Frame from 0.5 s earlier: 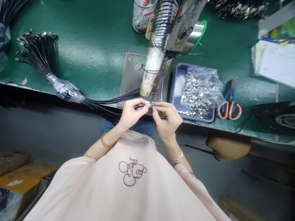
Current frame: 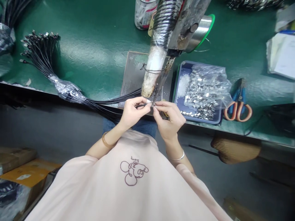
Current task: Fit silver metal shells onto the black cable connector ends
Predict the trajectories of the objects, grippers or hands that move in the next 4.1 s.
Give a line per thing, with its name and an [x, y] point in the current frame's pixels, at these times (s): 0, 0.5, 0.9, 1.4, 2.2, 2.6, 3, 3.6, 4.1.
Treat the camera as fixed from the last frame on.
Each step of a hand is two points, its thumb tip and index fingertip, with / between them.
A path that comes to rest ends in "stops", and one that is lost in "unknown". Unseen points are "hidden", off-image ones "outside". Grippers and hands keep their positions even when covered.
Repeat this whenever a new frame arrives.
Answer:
black cable: [141, 106] [141, 109] [140, 121] hidden hidden hidden hidden hidden hidden
black cable: hidden hidden hidden [140, 90] [141, 112] [141, 113] [140, 113] [140, 115] [141, 110]
solder wire strand: [163, 91] [165, 90] [200, 105] [187, 69] [160, 99] [161, 96] [159, 98] [162, 93] [162, 95]
silver metal shell: [153, 104] [152, 108] [153, 127] hidden hidden hidden hidden hidden hidden
small silver connector plug: hidden hidden hidden hidden [161, 109] [154, 111] [153, 110] [151, 113] [154, 110]
left hand: [152, 105]/[150, 108] [151, 109]/[149, 111] [150, 121]/[148, 122] [137, 95]/[140, 98] [155, 111]/[150, 112] [156, 112]/[151, 113] [155, 112]/[151, 113] [155, 113]/[150, 117] [156, 110]/[150, 111]
right hand: [154, 107]/[153, 110] [155, 111]/[154, 115] [207, 117]/[207, 117] [182, 108]/[188, 111] [163, 110]/[163, 114] [156, 112]/[155, 115] [155, 111]/[153, 112] [153, 114]/[151, 116] [157, 114]/[155, 115]

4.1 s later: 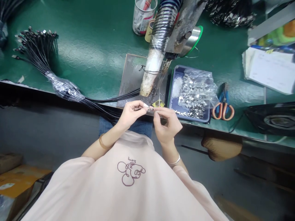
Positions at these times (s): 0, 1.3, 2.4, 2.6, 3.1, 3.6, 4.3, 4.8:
solder wire strand: [159, 95] [164, 91] [162, 91] [162, 91] [162, 90] [157, 97] [159, 92] [161, 91]
left hand: [154, 109]/[148, 110] [153, 105]/[148, 109] [149, 105]/[149, 107] [149, 105]/[149, 107] [147, 106]/[148, 109] [151, 110]/[148, 112] [150, 105]/[147, 108] [152, 110]/[149, 111]
right hand: [154, 113]/[153, 113] [153, 110]/[151, 112] [153, 108]/[151, 111] [152, 107]/[151, 110] [152, 109]/[152, 111] [153, 109]/[152, 111] [152, 107]/[150, 109] [158, 111]/[157, 113]

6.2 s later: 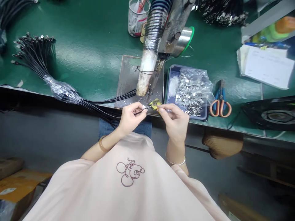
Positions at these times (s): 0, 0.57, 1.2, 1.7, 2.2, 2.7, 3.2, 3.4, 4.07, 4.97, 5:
black cable: [140, 112] [141, 112] [138, 112] [137, 107] [137, 105] [137, 109] [133, 119] hidden hidden hidden hidden
black cable: hidden hidden hidden hidden hidden hidden hidden [129, 94] [143, 121] [136, 112] [136, 112]
solder wire strand: [164, 89] [162, 91] [162, 92] [159, 91] [156, 90] [159, 92] [178, 73] [175, 71] stops
silver metal shell: [157, 107] [150, 108] [150, 110] [148, 106] [147, 104] [148, 108] [142, 116] hidden hidden hidden hidden
left hand: [147, 110]/[143, 114] [146, 111]/[143, 116] [151, 113]/[149, 113] [149, 106]/[146, 109] [148, 104]/[146, 106] [146, 110]/[144, 112] [143, 119]/[143, 119] [135, 102]/[137, 103] [145, 121]/[144, 123] [145, 104]/[141, 110] [145, 104]/[141, 110]
right hand: [159, 108]/[157, 108] [152, 108]/[150, 114] [164, 108]/[164, 105] [151, 109]/[149, 113] [150, 106]/[148, 109] [151, 111]/[149, 114] [177, 107]/[182, 111] [174, 110]/[179, 112] [177, 106]/[183, 109] [175, 105]/[180, 110] [175, 105]/[180, 110]

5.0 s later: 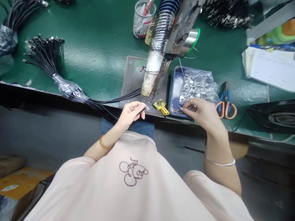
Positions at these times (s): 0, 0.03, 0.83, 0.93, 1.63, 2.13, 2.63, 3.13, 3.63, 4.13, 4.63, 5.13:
black cable: [141, 111] [141, 111] [141, 110] [141, 110] [142, 113] [140, 113] [140, 110] [141, 107] stops
solder wire strand: [182, 71] [182, 71] [165, 93] [161, 94] [160, 93] [159, 95] [161, 96] [164, 91] stops
small silver connector plug: [181, 109] [181, 109] [166, 108] [155, 108] [153, 109] [151, 111] [152, 109] [152, 105] stops
left hand: [150, 103]/[145, 110] [150, 103]/[145, 110] [157, 108]/[148, 113] [157, 109]/[149, 112] [154, 111]/[152, 114] [157, 110]/[148, 117] [155, 110]/[149, 112] [154, 106]/[150, 108] [154, 104]/[150, 107] [152, 104]/[150, 106] [151, 106]/[149, 107] [150, 105]/[149, 107]
right hand: [179, 106]/[185, 110] [179, 106]/[185, 110] [168, 109]/[168, 112] [159, 111]/[157, 113] [155, 110]/[154, 111] [153, 111]/[151, 114] [157, 112]/[156, 112] [154, 109]/[154, 111] stops

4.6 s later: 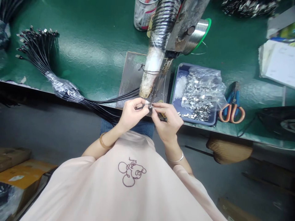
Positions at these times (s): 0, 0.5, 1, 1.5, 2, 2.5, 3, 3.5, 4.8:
black cable: [140, 107] [140, 107] [140, 109] [138, 109] [137, 131] [139, 113] [142, 112] [143, 112] [139, 109]
solder wire strand: [164, 91] [165, 91] [163, 91] [165, 91] [184, 74] [179, 72] [169, 89] [167, 90] [164, 94]
small silver connector plug: [151, 106] [150, 107] [150, 107] [149, 107] [146, 144] [150, 112] [151, 109] hidden hidden
silver metal shell: hidden hidden hidden hidden hidden hidden [157, 108] [155, 109] [151, 108]
left hand: [149, 107]/[147, 109] [149, 107]/[147, 109] [149, 108]/[148, 110] [148, 108]/[146, 110] [145, 145]/[143, 144] [156, 111]/[146, 118] [152, 112]/[148, 113] [150, 112]/[147, 116] [153, 108]/[148, 111]
right hand: [153, 109]/[151, 112] [153, 109]/[152, 114] [153, 108]/[151, 111] [151, 111]/[150, 115] [191, 103]/[188, 107] [176, 103]/[177, 104] [159, 108]/[156, 113] [157, 108]/[154, 114] [153, 112]/[151, 115]

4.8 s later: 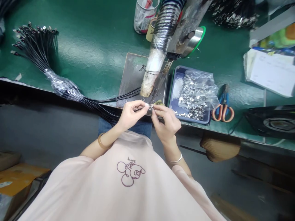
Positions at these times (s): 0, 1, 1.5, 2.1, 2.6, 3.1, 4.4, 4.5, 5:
black cable: [139, 109] [139, 107] [139, 108] [139, 107] [139, 108] [139, 124] hidden hidden hidden
solder wire strand: [164, 94] [163, 90] [163, 91] [161, 90] [162, 91] [197, 91] [182, 83] [166, 93] hidden
silver metal shell: [151, 107] [150, 105] [150, 106] [150, 105] [150, 107] [149, 128] hidden hidden hidden
small silver connector plug: hidden hidden hidden hidden hidden hidden [187, 112] [174, 112] [150, 109]
left hand: [153, 107]/[148, 110] [150, 105]/[147, 109] [148, 106]/[147, 110] [148, 105]/[147, 109] [149, 107]/[146, 111] [148, 126]/[147, 128] [148, 110]/[144, 109] [148, 110]/[145, 109] [154, 113]/[148, 113]
right hand: [153, 111]/[151, 114] [152, 108]/[151, 112] [152, 109]/[151, 112] [152, 108]/[151, 111] [152, 109]/[152, 113] [207, 109]/[210, 107] [189, 108]/[191, 113] [176, 109]/[178, 113] [152, 111]/[150, 112]

